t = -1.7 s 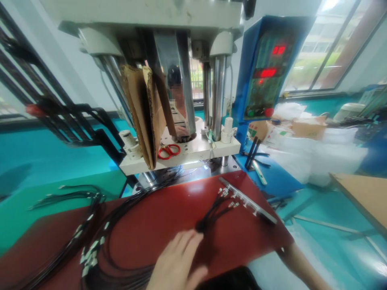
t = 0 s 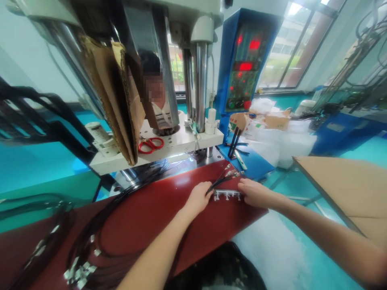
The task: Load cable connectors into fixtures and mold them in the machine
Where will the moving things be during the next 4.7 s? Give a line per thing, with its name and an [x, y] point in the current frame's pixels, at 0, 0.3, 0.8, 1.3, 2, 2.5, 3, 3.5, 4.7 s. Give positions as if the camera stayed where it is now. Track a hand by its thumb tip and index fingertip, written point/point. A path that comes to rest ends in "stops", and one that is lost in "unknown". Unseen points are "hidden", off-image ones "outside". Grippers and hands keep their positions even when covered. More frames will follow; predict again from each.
metal fixture bar: [233, 192] [236, 192] [234, 191] [236, 195] [236, 195] [236, 195] [236, 195] [236, 195] [206, 194]
bundle of black cables with connectors: [210, 188] [212, 188] [211, 189] [209, 186] [207, 231] [202, 236] [192, 263] stops
left hand: [212, 190]/[212, 193] [212, 190]/[212, 194] [212, 190]/[212, 194] [211, 190]/[211, 191] [209, 232]/[210, 241] [218, 205]/[216, 209] [211, 200]/[213, 199] [211, 204]/[211, 206] [212, 215]/[210, 218]

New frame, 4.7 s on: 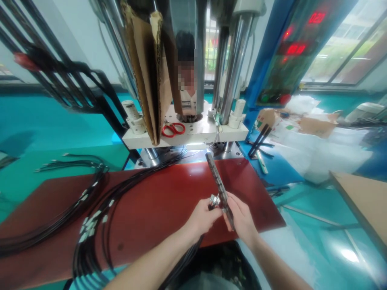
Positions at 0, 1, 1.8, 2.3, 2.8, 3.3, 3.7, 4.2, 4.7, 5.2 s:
metal fixture bar: [220, 188] [218, 190] [216, 191] [218, 191] [217, 191] [211, 189] [219, 191] [212, 193] [213, 194] [210, 197]
bundle of black cables with connectors: [195, 248] [190, 251] [190, 253] [189, 248] [193, 239] [190, 247] [187, 242] [188, 242] [187, 243] [181, 240]
left hand: [222, 211]/[220, 213] [222, 205]/[215, 209] [209, 196]/[209, 197] [209, 194]/[207, 198] [214, 197]/[211, 204] [215, 200]/[210, 206] [197, 187]/[203, 190] [215, 197]/[210, 207] [205, 208]/[202, 204] [193, 194]/[190, 198]
right hand: [229, 196]/[220, 194] [226, 199]/[221, 190] [225, 199]/[221, 191] [226, 199]/[222, 191] [226, 200]/[221, 192] [221, 202]/[216, 192] [227, 200]/[222, 192] [223, 204]/[218, 195] [222, 203]/[218, 194] [221, 206]/[215, 197]

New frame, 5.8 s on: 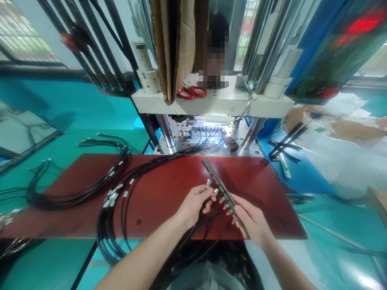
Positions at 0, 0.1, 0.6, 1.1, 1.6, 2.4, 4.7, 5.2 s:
metal fixture bar: [225, 196] [225, 196] [225, 196] [226, 195] [226, 198] [227, 199] [215, 186] [215, 186]
bundle of black cables with connectors: [198, 229] [198, 229] [202, 229] [194, 226] [193, 227] [194, 222] hidden hidden
bundle of black cables with connectors: [121, 186] [121, 186] [121, 186] [121, 186] [121, 186] [121, 186] [138, 174] [139, 176]
left hand: [216, 189]/[213, 195] [216, 190]/[211, 194] [216, 192]/[208, 194] [205, 184]/[201, 187] [213, 185]/[212, 195] [203, 183]/[202, 190] [195, 157]/[194, 148] [193, 156]/[195, 149]

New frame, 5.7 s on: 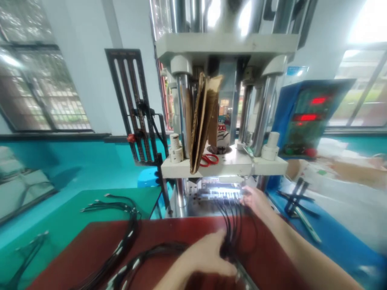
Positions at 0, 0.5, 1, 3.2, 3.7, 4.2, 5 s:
metal fixture bar: [245, 275] [245, 275] [245, 275] [245, 275] [245, 275] [260, 250] hidden
metal fixture bar: [224, 191] [231, 210] [281, 233] [260, 237] stops
bundle of black cables with connectors: hidden hidden [237, 289] hidden hidden outside [214, 222]
bundle of black cables with connectors: [154, 252] outside outside hidden outside outside hidden
left hand: [233, 266]/[232, 246] [262, 265]/[270, 279] outside unknown
right hand: [244, 186]/[243, 188] [269, 212]/[266, 213] [313, 238]/[311, 239] unknown

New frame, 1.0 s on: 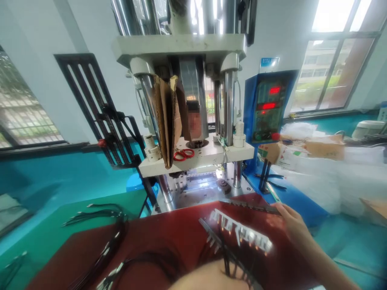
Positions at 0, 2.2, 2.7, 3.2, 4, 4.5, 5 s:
metal fixture bar: [227, 251] [227, 251] [227, 251] [207, 230] hidden hidden hidden
metal fixture bar: [254, 206] [236, 213] stops
bundle of black cables with connectors: [210, 254] hidden hidden [240, 277] [196, 209] [201, 210] [204, 209]
bundle of black cables with connectors: [145, 259] hidden outside outside hidden hidden hidden

